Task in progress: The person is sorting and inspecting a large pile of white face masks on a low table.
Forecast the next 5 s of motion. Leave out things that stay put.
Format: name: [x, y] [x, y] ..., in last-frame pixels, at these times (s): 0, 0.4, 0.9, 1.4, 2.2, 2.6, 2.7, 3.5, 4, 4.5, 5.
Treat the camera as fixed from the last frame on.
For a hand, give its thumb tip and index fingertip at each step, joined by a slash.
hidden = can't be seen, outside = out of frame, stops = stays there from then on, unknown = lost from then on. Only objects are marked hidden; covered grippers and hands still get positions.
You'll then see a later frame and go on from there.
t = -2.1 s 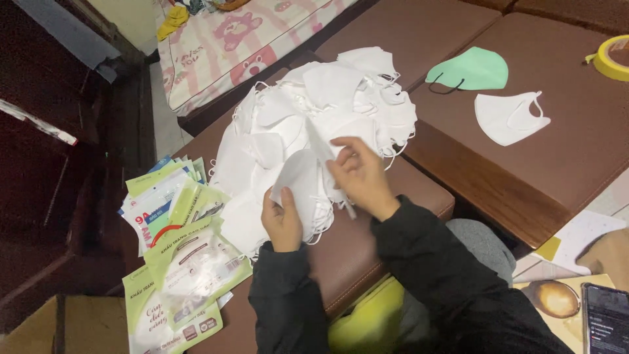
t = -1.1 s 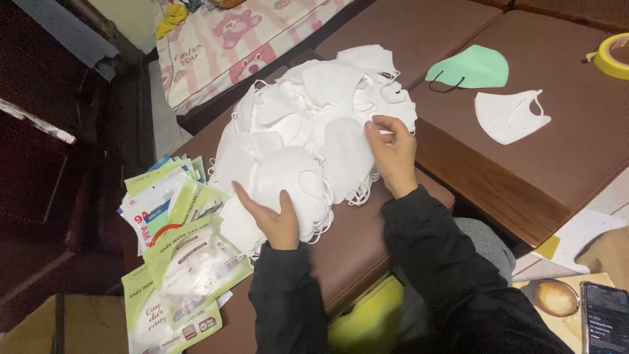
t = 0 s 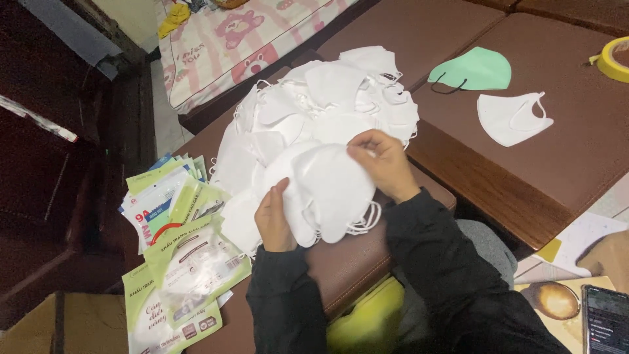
stack of white face masks: [310, 192] [306, 190] [286, 182] [264, 180] [244, 188] [245, 186] [245, 183] [216, 184] [283, 175] [283, 189] [291, 186]
white face mask: [339, 187] [342, 178] [345, 169] [330, 188] [319, 208] hidden hidden hidden hidden hidden hidden
white face mask: hidden hidden hidden hidden [342, 144] [350, 138] [360, 123] [397, 76] [293, 178] hidden hidden
left hand: [277, 187]/[285, 180] [281, 190]/[283, 187] [274, 187]/[266, 181] [271, 203]/[249, 190] [240, 199]/[225, 193] [241, 200]/[234, 193] [243, 198]/[238, 191] [274, 197]/[223, 193] [311, 197]/[284, 174] [271, 190]/[223, 189] [276, 193]/[278, 184]
right hand: [349, 150]/[350, 144] [356, 142]/[357, 138] [365, 135]/[367, 132] [345, 148]/[347, 145] [334, 220]/[327, 188] [354, 117]/[359, 113] [373, 105]/[376, 97] [376, 110]/[418, 62] [303, 205]/[289, 161] [355, 147]/[365, 117] [356, 145]/[359, 138]

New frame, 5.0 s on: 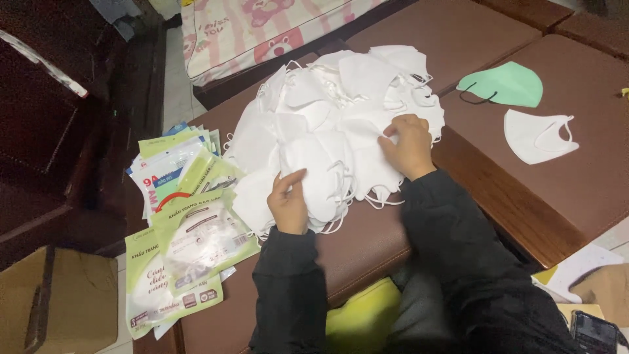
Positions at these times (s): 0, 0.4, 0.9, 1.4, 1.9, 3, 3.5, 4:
stack of white face masks: [314, 172] [306, 168] [303, 155] [323, 173] [333, 169] [402, 119] [411, 116] [374, 160]
white face mask: [371, 146] [394, 106] [347, 147] [328, 177] hidden hidden hidden hidden
white face mask: hidden hidden hidden hidden [292, 129] [292, 129] [288, 128] [304, 146]
left hand: [298, 177]/[301, 168] [287, 180]/[300, 176] [327, 184]/[293, 160] [315, 178]/[288, 158] [344, 183]/[323, 155] [295, 168]/[290, 156] [301, 145]/[294, 145] [283, 154]/[282, 153]
right hand: [383, 140]/[386, 133] [429, 104]/[426, 88] [343, 165]/[348, 135] [346, 155]/[363, 120] [334, 170]/[359, 116] [402, 118]/[429, 103] [409, 114]/[436, 102] [383, 170]/[388, 151]

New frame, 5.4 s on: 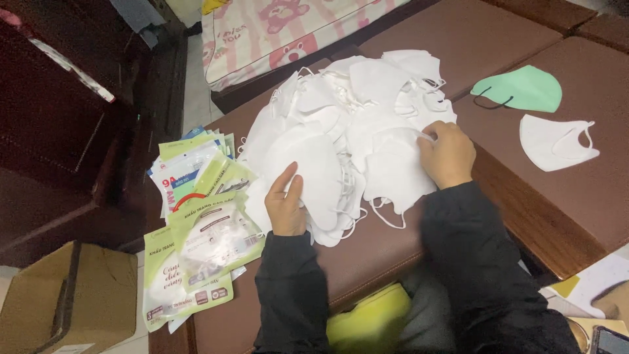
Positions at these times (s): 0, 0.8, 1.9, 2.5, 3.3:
stack of white face masks: [310, 177] [329, 183] [336, 185] [334, 190] [327, 190]
white face mask: hidden [398, 187] [408, 174] [381, 189] hidden
white face mask: hidden hidden hidden [385, 130] [379, 147]
left hand: [298, 178]/[290, 166] [313, 179]/[305, 169] [325, 180]/[316, 170] [323, 177]/[328, 171] [308, 178]/[307, 168]
right hand: [424, 139]/[428, 131] [382, 166]/[388, 143] [408, 163]/[424, 134] [385, 169]/[385, 161] [407, 131]/[410, 128]

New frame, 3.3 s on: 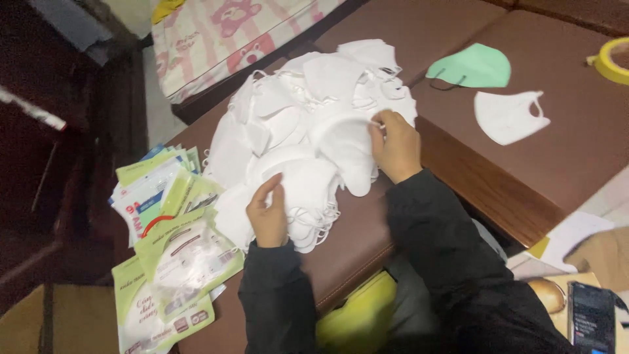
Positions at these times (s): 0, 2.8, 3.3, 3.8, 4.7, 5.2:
stack of white face masks: [300, 195] hidden hidden [294, 184] [312, 183] [309, 181]
white face mask: hidden [377, 132] [366, 133] [355, 114] [325, 175] hidden
right hand: [373, 128]/[376, 125] [340, 156]/[336, 145] [369, 142]/[370, 135] [364, 133]/[367, 131] [352, 152]/[352, 145] [371, 135]/[376, 112]

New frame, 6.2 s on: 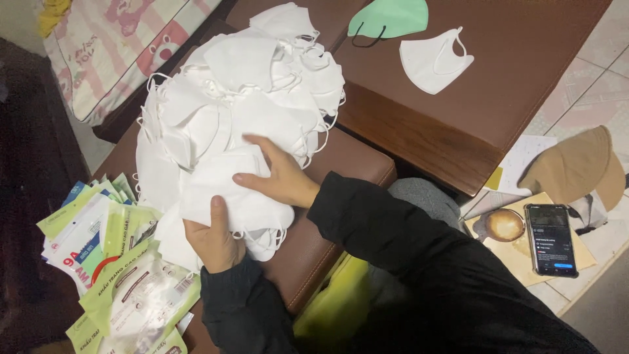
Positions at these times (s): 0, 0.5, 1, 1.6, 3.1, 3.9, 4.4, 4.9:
stack of white face masks: [234, 197] [227, 194] [218, 195] [218, 193] [206, 198] [232, 194] [226, 193] [225, 196]
white face mask: [270, 120] [270, 120] [270, 120] [248, 123] hidden hidden hidden hidden
left hand: [216, 196]/[197, 188] [216, 202]/[202, 191] [209, 203]/[195, 193] [207, 202]/[194, 193] [192, 205]/[144, 218] [213, 204]/[211, 194] [193, 199]/[200, 189] [210, 202]/[184, 190]
right hand: [236, 178]/[243, 140] [257, 140]/[255, 120] [278, 136]/[280, 93] [269, 127]/[270, 116] [248, 202]/[248, 156] [278, 136]/[278, 112] [244, 189]/[239, 181] [280, 146]/[272, 128]

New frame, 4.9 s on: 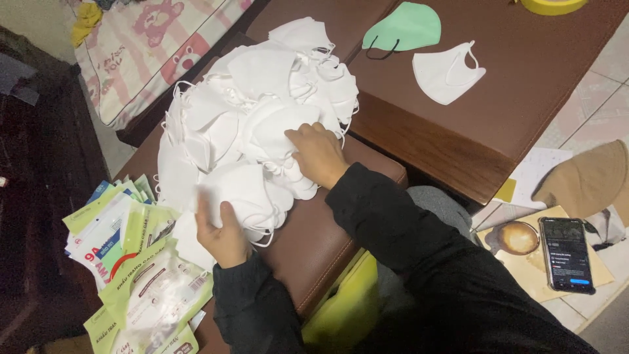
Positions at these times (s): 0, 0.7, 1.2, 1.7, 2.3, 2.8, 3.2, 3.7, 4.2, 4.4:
stack of white face masks: [241, 199] [244, 196] [251, 198] [255, 203] [252, 200] [257, 202] [254, 202] [251, 203] stops
white face mask: hidden hidden hidden hidden hidden [285, 135] [284, 148] [269, 172] [247, 199] [246, 196]
left hand: [227, 204]/[203, 191] [212, 202]/[222, 196] [209, 201]/[225, 192] [213, 202]/[226, 192] [234, 202]/[233, 193] [223, 196]/[232, 194] [230, 197]/[230, 196] [209, 201]/[216, 188] [237, 199]/[190, 191] [235, 201]/[181, 194]
right hand: [295, 153]/[288, 136] [260, 211]/[252, 207] [272, 169]/[273, 165] [272, 167]/[269, 162] [307, 124]/[307, 112] [268, 164]/[268, 155] [298, 145]/[306, 107] [281, 139]/[287, 131] [286, 144]/[293, 116] [291, 147]/[294, 118]

